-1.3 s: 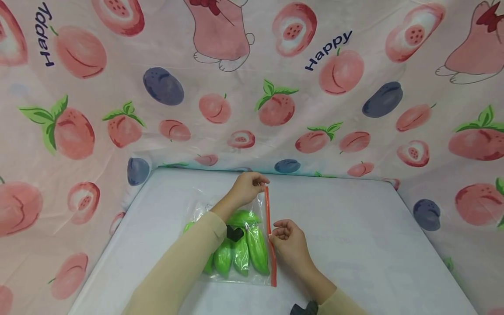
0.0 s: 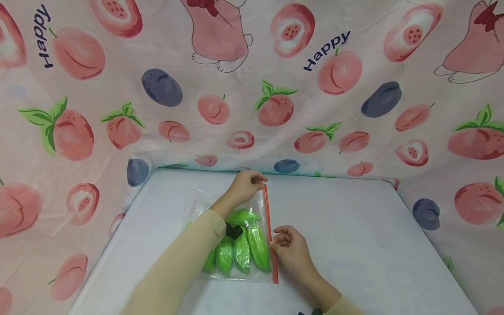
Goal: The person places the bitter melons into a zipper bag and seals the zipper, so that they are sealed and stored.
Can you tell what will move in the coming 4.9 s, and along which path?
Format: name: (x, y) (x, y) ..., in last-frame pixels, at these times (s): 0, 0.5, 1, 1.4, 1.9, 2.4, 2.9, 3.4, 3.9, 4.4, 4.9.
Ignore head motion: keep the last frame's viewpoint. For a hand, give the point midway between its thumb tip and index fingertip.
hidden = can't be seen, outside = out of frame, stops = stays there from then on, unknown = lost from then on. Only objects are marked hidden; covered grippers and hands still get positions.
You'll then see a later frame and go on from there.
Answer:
left hand: (267, 183) (268, 183) (267, 184) (266, 183) (263, 182) (262, 181) (259, 180) (258, 179) (256, 180) (258, 181) (257, 185)
right hand: (274, 238) (274, 244) (274, 250) (274, 251) (273, 252) (273, 253) (274, 255) (276, 258) (279, 258) (279, 252) (276, 240)

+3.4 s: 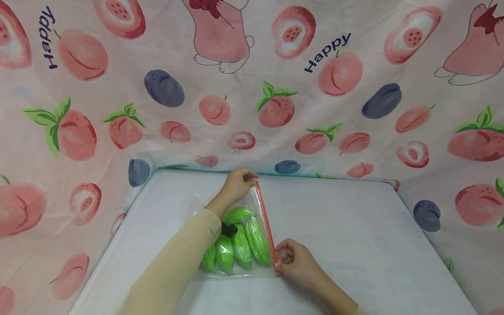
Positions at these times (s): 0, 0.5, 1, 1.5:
right hand: (277, 259) (279, 258) (279, 253) (277, 240)

